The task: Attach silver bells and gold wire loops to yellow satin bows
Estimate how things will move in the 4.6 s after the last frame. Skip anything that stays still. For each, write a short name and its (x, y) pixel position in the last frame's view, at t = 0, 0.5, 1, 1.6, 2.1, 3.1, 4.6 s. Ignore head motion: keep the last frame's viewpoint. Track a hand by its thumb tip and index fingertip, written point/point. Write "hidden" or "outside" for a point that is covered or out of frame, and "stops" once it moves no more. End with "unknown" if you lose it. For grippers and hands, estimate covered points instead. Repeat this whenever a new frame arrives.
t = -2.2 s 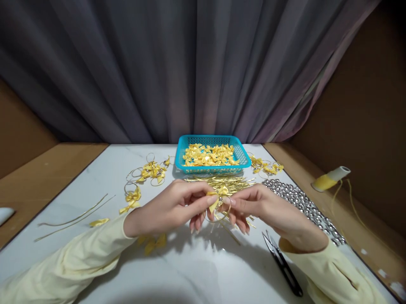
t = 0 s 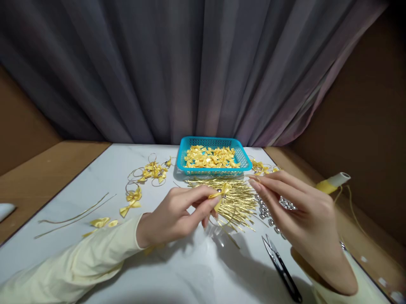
yellow satin bow with gold twist tie: (221, 194) (222, 200) (220, 197) (214, 184) (212, 179) (211, 177) (221, 215)
left hand: (217, 202)/(221, 208) (219, 207)/(220, 220) (220, 203)/(217, 221) (214, 190)/(211, 202) (211, 186)/(209, 199) (208, 184)/(208, 196) (221, 219)/(215, 236)
right hand: (259, 190)/(249, 189) (282, 189)/(278, 202) (306, 197)/(294, 190) (282, 209)/(278, 207) (284, 183)/(279, 187) (267, 189)/(267, 189) (228, 202)/(233, 210)

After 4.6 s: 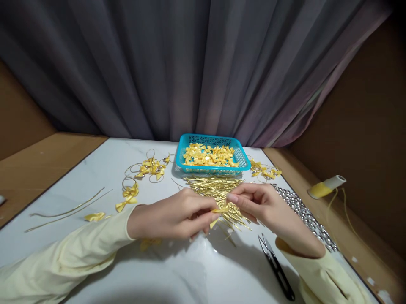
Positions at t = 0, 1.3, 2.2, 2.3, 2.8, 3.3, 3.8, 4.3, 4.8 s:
yellow satin bow with gold twist tie: (219, 212) (220, 209) (218, 205) (219, 205) (223, 203) (221, 195) (219, 191) (220, 202) (220, 202)
thin gold wire loop: (218, 228) (220, 234) (218, 229) (218, 231) (217, 238) (220, 228) (218, 223) (218, 231) (219, 229)
left hand: (218, 216)/(212, 234) (221, 213)/(213, 229) (220, 208)/(217, 219) (219, 209)/(216, 222) (215, 213)/(219, 218) (211, 208)/(217, 213) (213, 203)/(217, 208) (212, 212)/(218, 218) (211, 214)/(215, 218)
right hand: (226, 199)/(231, 207) (230, 200)/(232, 206) (235, 209)/(230, 207) (234, 209)/(230, 207) (232, 210)/(231, 214) (229, 212)/(227, 225) (235, 200)/(226, 197) (229, 212)/(225, 210) (230, 211)/(224, 207)

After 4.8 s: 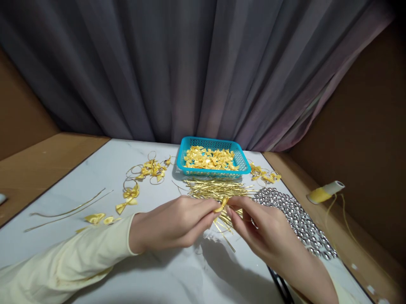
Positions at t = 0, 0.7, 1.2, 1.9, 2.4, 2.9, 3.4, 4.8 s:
yellow satin bow with gold twist tie: (222, 206) (222, 205) (222, 206) (222, 212) (221, 214) (220, 218) (219, 222) (219, 216)
thin gold wire loop: (221, 233) (221, 235) (221, 236) (221, 243) (221, 245) (221, 247) (222, 251) (221, 241)
left hand: (213, 217)/(216, 222) (216, 216)/(215, 225) (219, 214)/(213, 227) (220, 218)/(209, 232) (220, 220)/(209, 235) (220, 225)/(210, 237) (219, 227)/(208, 239) (221, 224)/(213, 240)
right hand: (232, 214)/(226, 210) (231, 216)/(228, 217) (234, 213)/(230, 217) (235, 221)/(231, 219) (234, 223)/(228, 221) (232, 226)/(225, 228) (231, 227)/(225, 234) (241, 209)/(239, 218)

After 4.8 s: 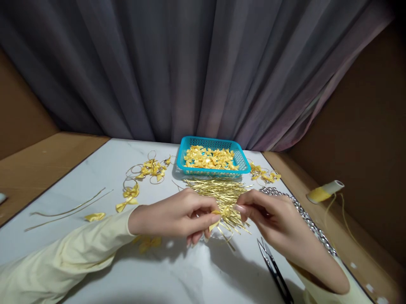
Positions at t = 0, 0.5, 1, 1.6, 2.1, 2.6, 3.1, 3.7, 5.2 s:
yellow satin bow with gold twist tie: (219, 214) (220, 212) (220, 212) (219, 210) (218, 209) (219, 208) (221, 204) (224, 194) (222, 207)
thin gold wire loop: (221, 238) (220, 237) (220, 236) (219, 235) (218, 233) (219, 227) (221, 223) (222, 223) (219, 233)
left hand: (221, 221)/(213, 237) (220, 218)/(213, 233) (221, 219)/(213, 234) (221, 215)/(211, 231) (221, 213)/(211, 230) (223, 210)/(213, 226) (225, 206)/(217, 219) (217, 203)/(219, 209) (219, 215)/(215, 225)
right hand: (240, 206)/(239, 215) (234, 204)/(233, 213) (233, 205)/(231, 212) (237, 205)/(233, 210) (235, 208)/(231, 212) (234, 204)/(232, 209) (240, 206)/(232, 207) (239, 210)/(227, 213) (233, 220)/(228, 216)

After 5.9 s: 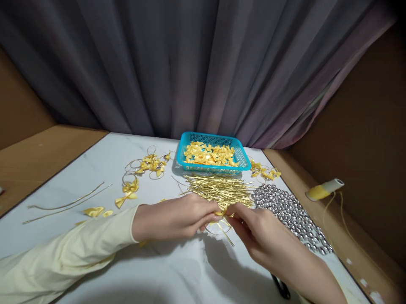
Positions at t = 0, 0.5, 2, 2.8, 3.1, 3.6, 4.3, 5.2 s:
yellow satin bow with gold twist tie: (223, 214) (223, 211) (218, 214) (220, 228) (219, 226) (221, 243) stops
thin gold wire loop: (219, 233) (216, 236) (217, 228) (207, 242) (206, 260) outside (191, 287) (195, 289)
left hand: (219, 219)/(210, 229) (218, 217)/(210, 228) (218, 215)/(205, 228) (210, 225)/(208, 229) (201, 236)/(199, 237) (167, 274)/(169, 261) outside/(182, 303) outside
right hand: (234, 222)/(228, 224) (232, 226)/(235, 222) (234, 212)/(234, 232) (227, 234)/(223, 231) (225, 235)/(220, 233) outside (196, 269)/(189, 240) (201, 270)/(196, 239)

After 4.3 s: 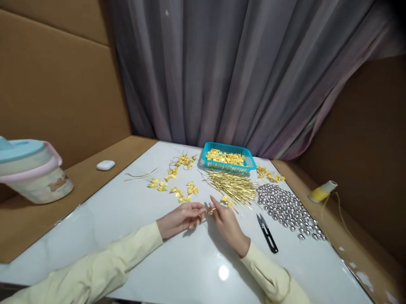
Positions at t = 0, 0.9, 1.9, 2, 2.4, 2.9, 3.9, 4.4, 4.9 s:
small silver bell: (211, 209) (213, 212) (210, 212) (210, 212) (208, 211) (208, 217) (208, 219) hidden hidden
left hand: (206, 212)/(204, 215) (209, 218)/(208, 222) (207, 217)/(208, 227) (207, 218)/(208, 227) (206, 216)/(209, 220) (207, 219)/(204, 225) (207, 220)/(204, 229) (208, 220)/(206, 225) (207, 218)/(206, 223)
right hand: (212, 207)/(208, 197) (214, 212)/(212, 198) (211, 217)/(204, 212) (210, 217)/(204, 211) (212, 214)/(208, 202) (211, 217)/(206, 210) (210, 217)/(207, 215) stops

